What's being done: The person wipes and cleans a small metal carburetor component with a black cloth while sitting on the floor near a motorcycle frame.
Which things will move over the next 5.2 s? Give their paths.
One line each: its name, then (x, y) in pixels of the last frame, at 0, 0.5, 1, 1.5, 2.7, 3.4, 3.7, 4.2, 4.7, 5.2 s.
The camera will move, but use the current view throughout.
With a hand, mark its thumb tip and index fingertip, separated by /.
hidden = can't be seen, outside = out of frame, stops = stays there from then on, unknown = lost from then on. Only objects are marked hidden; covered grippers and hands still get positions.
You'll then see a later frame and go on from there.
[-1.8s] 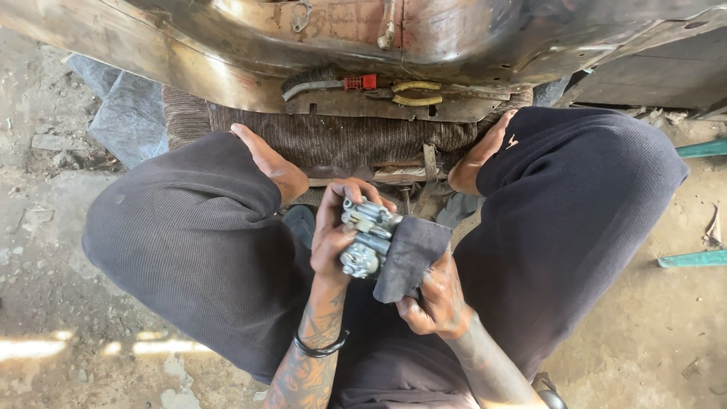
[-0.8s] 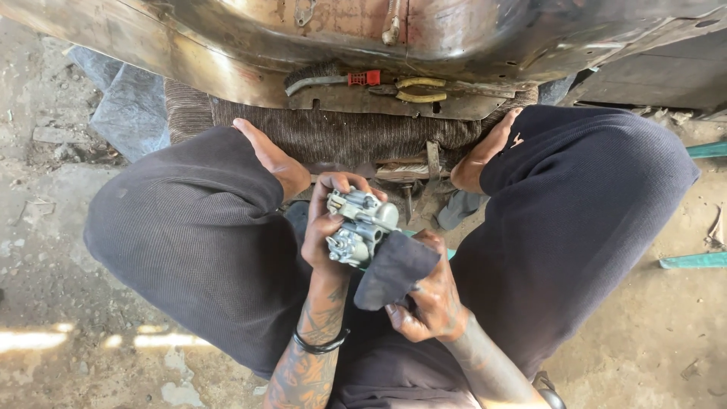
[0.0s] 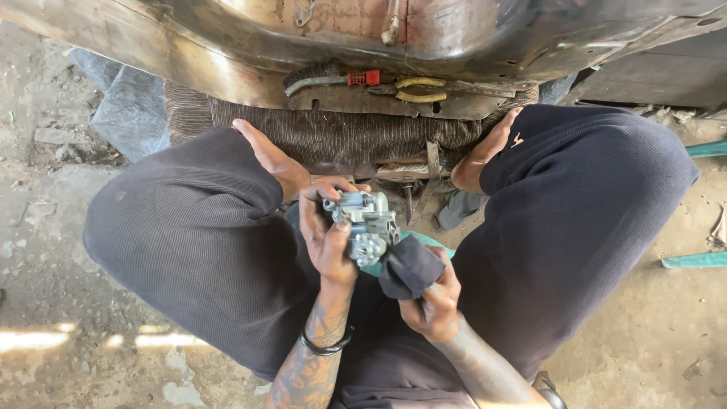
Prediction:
silver metal carburetor: (365, 226) (366, 232) (362, 238) (369, 235) (347, 225) (345, 226) (348, 228) (350, 240) (371, 260) (361, 260)
black cloth: (410, 267) (419, 248) (444, 242) (414, 258) (396, 258) (394, 260) (397, 261) (406, 254) (420, 269) (418, 260)
left hand: (343, 224)/(338, 202) (362, 234)/(353, 218) (345, 247)/(325, 232) (347, 230)/(344, 213) (322, 226)/(312, 212) (323, 227)/(314, 212) (327, 229)/(317, 215) (332, 243)/(319, 225) (364, 257)/(360, 237) (336, 255)/(336, 228)
right hand: (401, 273)/(395, 262) (406, 269)/(409, 245) (429, 258)/(425, 252) (405, 269)/(404, 251) (396, 274)/(393, 271) (405, 275)/(386, 263) (409, 280)/(396, 273) (411, 286)/(403, 278) (424, 300)/(418, 273) (420, 267)/(422, 271)

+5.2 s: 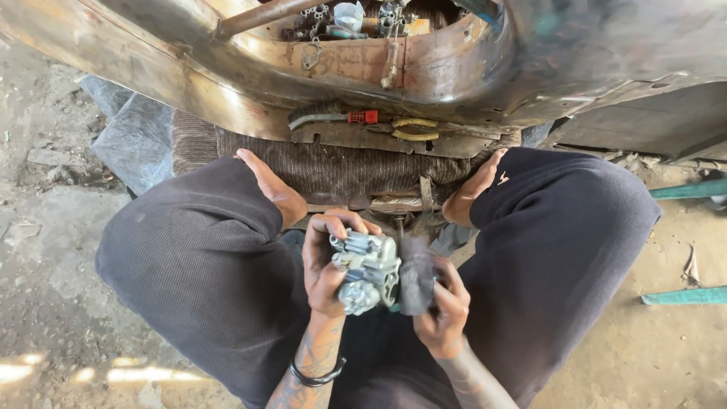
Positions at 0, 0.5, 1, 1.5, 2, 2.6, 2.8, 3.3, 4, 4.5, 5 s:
silver metal carburetor: (366, 269) (375, 290) (379, 296) (379, 298) (421, 252) (381, 261) (375, 259) (375, 249) (360, 255) (360, 275) (367, 275)
black cloth: (416, 276) (418, 286) (417, 264) (414, 277) (462, 253) (411, 279) (397, 270) (377, 263) (427, 248) (397, 292) (404, 271)
left hand: (343, 262)/(343, 239) (365, 277)/(373, 257) (355, 290)/(365, 263) (361, 283)/(380, 260) (360, 293)/(406, 211) (362, 278)/(382, 243) (361, 273)/(374, 246) (337, 256)/(356, 245) (295, 257)/(338, 240) (304, 272)/(353, 253) (335, 278)/(364, 253)
right hand: (417, 282)/(419, 287) (421, 300)/(418, 297) (419, 311)/(415, 313) (399, 324)/(401, 275) (422, 281)/(450, 253) (386, 339)/(392, 274) (390, 318)/(405, 257) (373, 299)/(397, 261) (431, 297)/(430, 271) (365, 368)/(387, 282) (398, 332)/(401, 264)

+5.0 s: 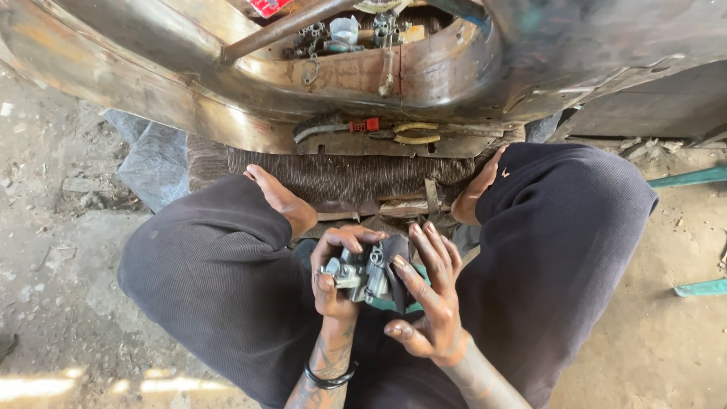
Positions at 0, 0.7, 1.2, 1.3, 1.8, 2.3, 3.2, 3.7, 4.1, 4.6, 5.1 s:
silver metal carburetor: (360, 274) (374, 285) (366, 276) (368, 271) (377, 271) (352, 274) (347, 248) (348, 248) (354, 242) (352, 247) (341, 251)
black cloth: (396, 268) (411, 291) (396, 265) (406, 274) (440, 256) (437, 254) (378, 279) (380, 272) (385, 257) (383, 257) (400, 283)
left hand: (327, 278)/(358, 253) (314, 262)/(365, 257) (323, 251)/(364, 248) (313, 244)/(360, 243) (326, 234)/(374, 242) (311, 226)/(347, 244) (316, 227)/(342, 230) (308, 235)/(339, 219) (314, 238)/(347, 216) (314, 235)/(357, 214) (312, 225)/(333, 227)
right hand: (393, 329)/(394, 262) (418, 359)/(414, 281) (396, 313)/(402, 265) (404, 298)/(403, 258) (453, 273)/(455, 273) (448, 261)/(440, 263) (392, 302)/(379, 263) (388, 294)/(379, 263) (380, 279)/(378, 247) (370, 279)/(385, 233) (412, 277)/(403, 277)

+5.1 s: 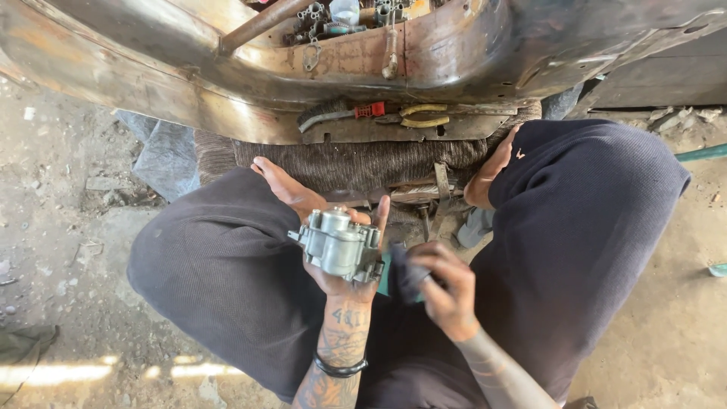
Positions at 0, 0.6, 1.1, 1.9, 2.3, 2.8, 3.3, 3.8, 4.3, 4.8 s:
silver metal carburetor: (338, 244) (347, 239) (338, 228) (355, 225) (348, 230) (340, 224) (339, 244) (346, 238) (360, 230) (354, 224)
black cloth: (403, 274) (385, 264) (393, 241) (390, 254) (427, 244) (366, 277) (414, 225) (388, 256) (401, 248) (400, 249)
left hand: (308, 219)/(328, 221) (305, 220)/(336, 219) (303, 221)/(323, 199) (323, 217)/(335, 204) (301, 231)/(327, 224) (299, 224)/(315, 210) (315, 225)/(334, 209) (315, 227)/(330, 208) (327, 228)/(343, 206) (323, 223)/(341, 205)
right hand: (416, 268)/(406, 267) (400, 279)/(383, 256) (414, 253)/(401, 241) (390, 264)/(390, 272) (436, 255)/(434, 252) (378, 301)/(364, 290) (426, 259)/(416, 243) (378, 274)/(382, 267) (390, 262)/(403, 259) (409, 259)/(409, 256)

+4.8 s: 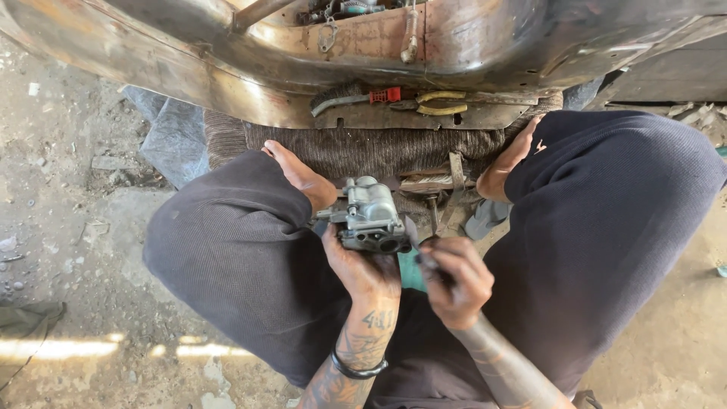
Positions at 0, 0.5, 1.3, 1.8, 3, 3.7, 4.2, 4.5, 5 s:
silver metal carburetor: (368, 216) (379, 219) (445, 205) (494, 206) (413, 239) (375, 270) (393, 277) stops
black cloth: (415, 243) (416, 237) (447, 252) (454, 267) (462, 244) (476, 253) (434, 247) (431, 254) (432, 256)
left hand: (337, 214)/(355, 196) (338, 210)/(350, 200) (427, 250)/(402, 185) (275, 232)/(334, 172) (403, 301)/(377, 197) (336, 281)/(372, 218) (373, 311)/(396, 229) (366, 297)/(396, 228) (366, 296)/(398, 231)
right hand: (424, 255)/(424, 251) (400, 254)/(412, 224) (465, 239)/(470, 212) (528, 242)/(512, 212) (445, 272)/(457, 238) (506, 252)/(510, 239) (434, 288)/(433, 249) (425, 295)/(431, 250) (426, 296)/(435, 266)

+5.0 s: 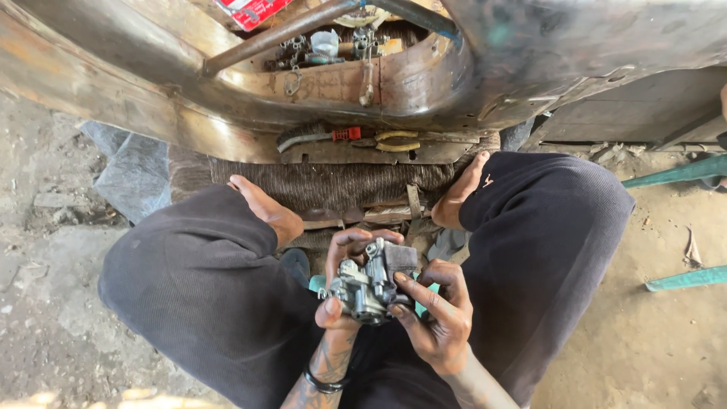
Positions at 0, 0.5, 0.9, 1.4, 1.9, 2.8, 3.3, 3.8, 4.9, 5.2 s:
silver metal carburetor: (361, 285) (352, 267) (360, 269) (367, 248) (361, 239) (357, 278) (349, 281) (373, 239) (404, 290) (418, 281)
black cloth: (400, 266) (421, 266) (395, 265) (395, 254) (403, 242) (431, 202) (368, 238) (398, 218) (337, 284) (325, 280)
left hand: (340, 302)/(367, 242) (318, 275)/(356, 221) (332, 267)/(366, 221) (335, 238)/(372, 215) (335, 233)/(346, 224) (307, 266)/(356, 227) (278, 255)/(374, 226) (346, 258)/(364, 209) (394, 265)/(400, 251) (394, 267)/(402, 258)
right hand: (396, 304)/(403, 275) (442, 274)/(438, 288) (386, 282)/(391, 264) (392, 269)/(389, 251) (384, 275)/(381, 248) (481, 214)/(420, 185) (371, 250)/(341, 234) (390, 223)/(376, 212) (350, 299)/(264, 248) (356, 287)/(266, 262)

